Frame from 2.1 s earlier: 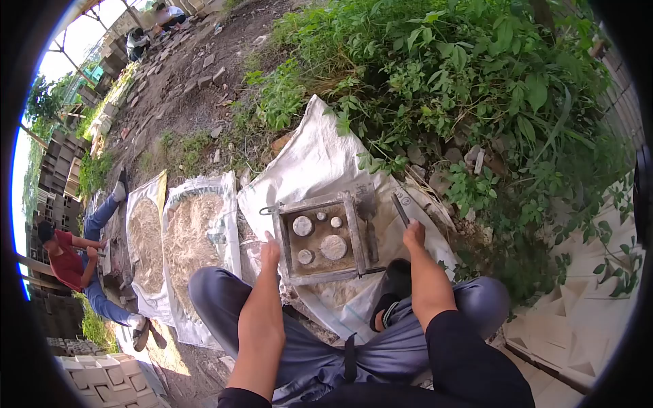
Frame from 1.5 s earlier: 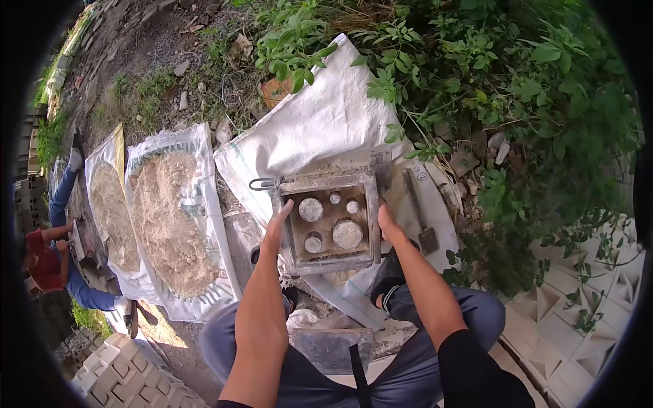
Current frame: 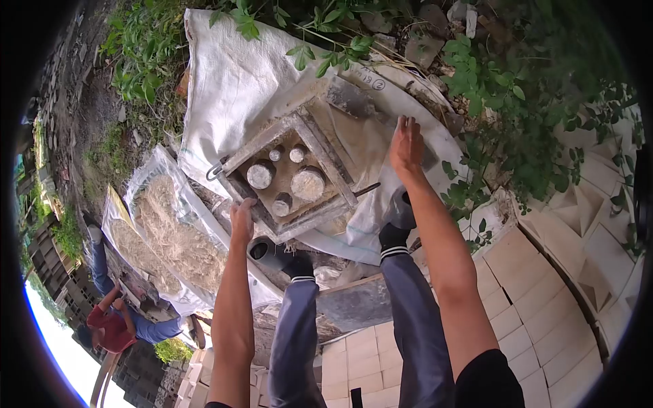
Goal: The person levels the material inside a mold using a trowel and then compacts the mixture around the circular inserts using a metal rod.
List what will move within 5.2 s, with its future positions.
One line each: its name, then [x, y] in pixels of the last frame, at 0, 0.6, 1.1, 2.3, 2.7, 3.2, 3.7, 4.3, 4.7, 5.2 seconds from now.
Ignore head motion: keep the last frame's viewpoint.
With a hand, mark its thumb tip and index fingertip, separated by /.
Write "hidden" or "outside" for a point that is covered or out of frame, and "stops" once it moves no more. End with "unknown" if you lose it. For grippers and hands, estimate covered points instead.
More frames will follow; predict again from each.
square mold with round inserts: [287, 177] [282, 177] [281, 177] [291, 171] [298, 176] [292, 177] [290, 178] [283, 181] [275, 186] [280, 176]
left hand: [253, 202]/[254, 201] [242, 187]/[251, 181] [222, 180]/[242, 173] [265, 173]/[254, 166] [348, 170]/[347, 167] [345, 175]/[343, 173] [346, 185]/[345, 183] [267, 190]/[259, 189] [236, 191]/[239, 195] [249, 187]/[243, 192]
right hand: [399, 132]/[401, 122] [303, 141]/[314, 127] [325, 121]/[325, 127] [370, 161]/[365, 155] [360, 200]/[358, 191] [354, 193]/[351, 188] [353, 203]/[355, 191] [370, 196]/[378, 182] [291, 144]/[312, 124] [299, 141]/[314, 125]

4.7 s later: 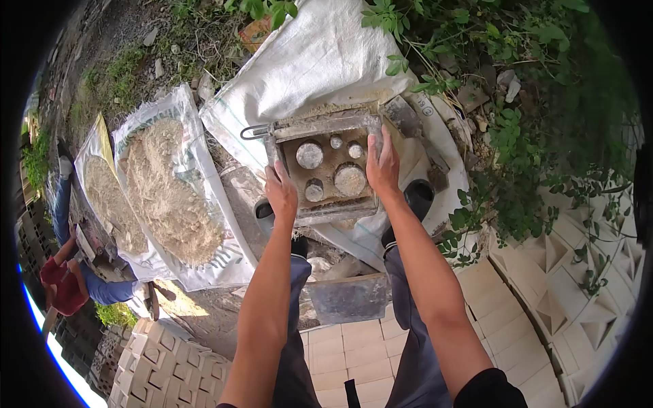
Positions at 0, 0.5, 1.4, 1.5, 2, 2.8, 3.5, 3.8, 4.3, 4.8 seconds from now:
metal tamping rod with flat head: [433, 165] [433, 165] [433, 165] [433, 165] [433, 165] [433, 165] [428, 144] [425, 135] [445, 148] [349, 186]
left hand: [281, 162]/[274, 166] [291, 162]/[276, 164] [288, 166]/[270, 166] [287, 165]/[269, 163] [288, 174]/[264, 155] [359, 175]/[366, 160] [403, 181]/[410, 169] [403, 185]/[411, 172] [375, 196]/[354, 172] [379, 300]/[359, 277]
right hand: [370, 137]/[384, 126] [365, 136]/[381, 127] [364, 138]/[380, 126] [367, 138]/[383, 125] [367, 142]/[386, 116] [425, 168]/[423, 163] [426, 150]/[430, 143] [440, 148]/[439, 144] [464, 192]/[469, 172] [347, 242]/[350, 219]

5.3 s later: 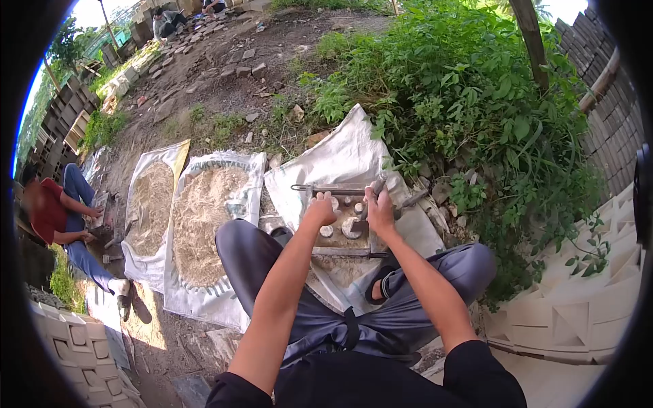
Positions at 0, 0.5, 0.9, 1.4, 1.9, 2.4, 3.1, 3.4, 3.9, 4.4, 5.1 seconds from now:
metal tamping rod with flat head: [371, 200] [371, 192] [346, 206] [344, 214] [346, 222] [344, 221] [334, 223] [354, 216] [333, 210] [340, 224] [345, 229]
left hand: [337, 213]/[327, 194] [322, 216]/[302, 204] stops
right hand: [367, 187]/[370, 188] [365, 176]/[362, 192] [339, 194]/[345, 212] [342, 199]/[341, 217] [346, 210]/[343, 226] [342, 210]/[345, 228] [326, 212]/[331, 226] [354, 202]/[352, 220] [329, 195]/[330, 211] [340, 213]/[338, 231] [344, 220]/[345, 233]

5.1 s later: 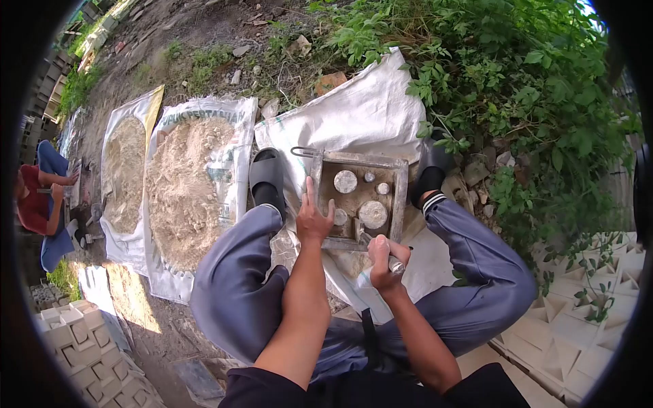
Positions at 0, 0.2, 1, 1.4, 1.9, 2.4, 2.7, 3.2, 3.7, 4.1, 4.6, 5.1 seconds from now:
right hand: [376, 237]/[375, 255] [374, 242]/[374, 259] [386, 232]/[382, 258] [381, 230]/[380, 257] [378, 230]/[376, 255] [374, 236]/[369, 258] [364, 237]/[365, 256] [375, 234]/[376, 259] [371, 236]/[372, 258] [379, 241]/[378, 260] [377, 226]/[375, 249] [372, 225]/[371, 249]

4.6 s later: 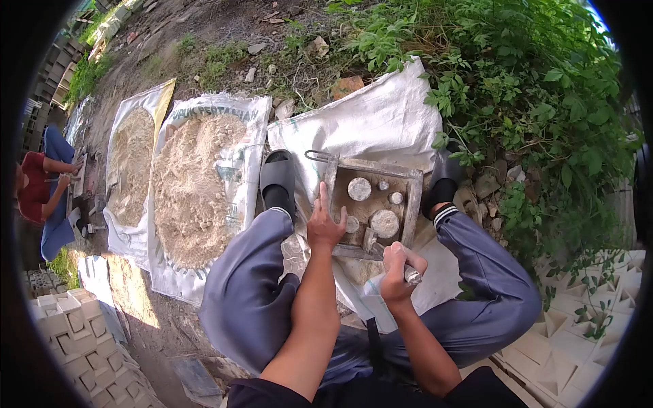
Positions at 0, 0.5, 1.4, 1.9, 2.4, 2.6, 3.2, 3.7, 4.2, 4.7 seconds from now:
right hand: [394, 238]/[390, 261] [389, 237]/[386, 261] [392, 237]/[387, 261] [395, 238]/[387, 259] [382, 241]/[382, 261] [377, 239]/[376, 258] [402, 244]/[399, 269] [401, 246]/[396, 267] [395, 243]/[392, 266] [393, 242]/[390, 267]

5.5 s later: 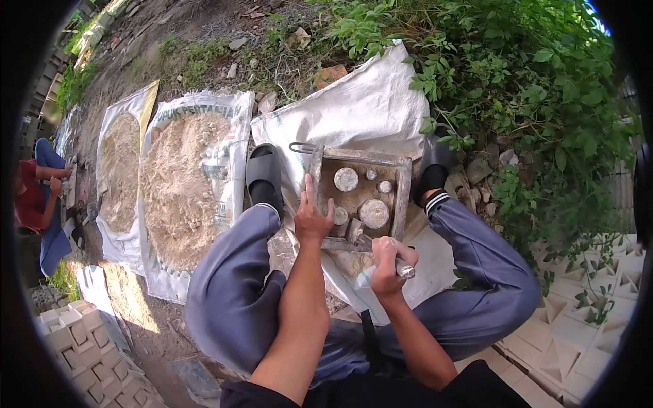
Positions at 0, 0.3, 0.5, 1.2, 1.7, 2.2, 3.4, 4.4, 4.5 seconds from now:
metal tamping rod with flat head: [380, 252] [369, 256] [373, 257] [361, 260] [379, 255] [381, 250] [376, 254] [385, 256] [374, 251]
left hand: [329, 202]/[305, 175] [329, 202]/[305, 177] [331, 200]/[306, 174] [330, 200]/[305, 174] [330, 199]/[306, 173] [332, 200]/[307, 173] [342, 210]/[315, 176] stops
right hand: [386, 238]/[384, 262] [361, 247]/[362, 263] [367, 246]/[368, 264] [349, 254]/[355, 270] [374, 247]/[377, 264] [381, 239]/[380, 259] [384, 240]/[378, 260] [387, 244]/[382, 264] [377, 240]/[375, 260]

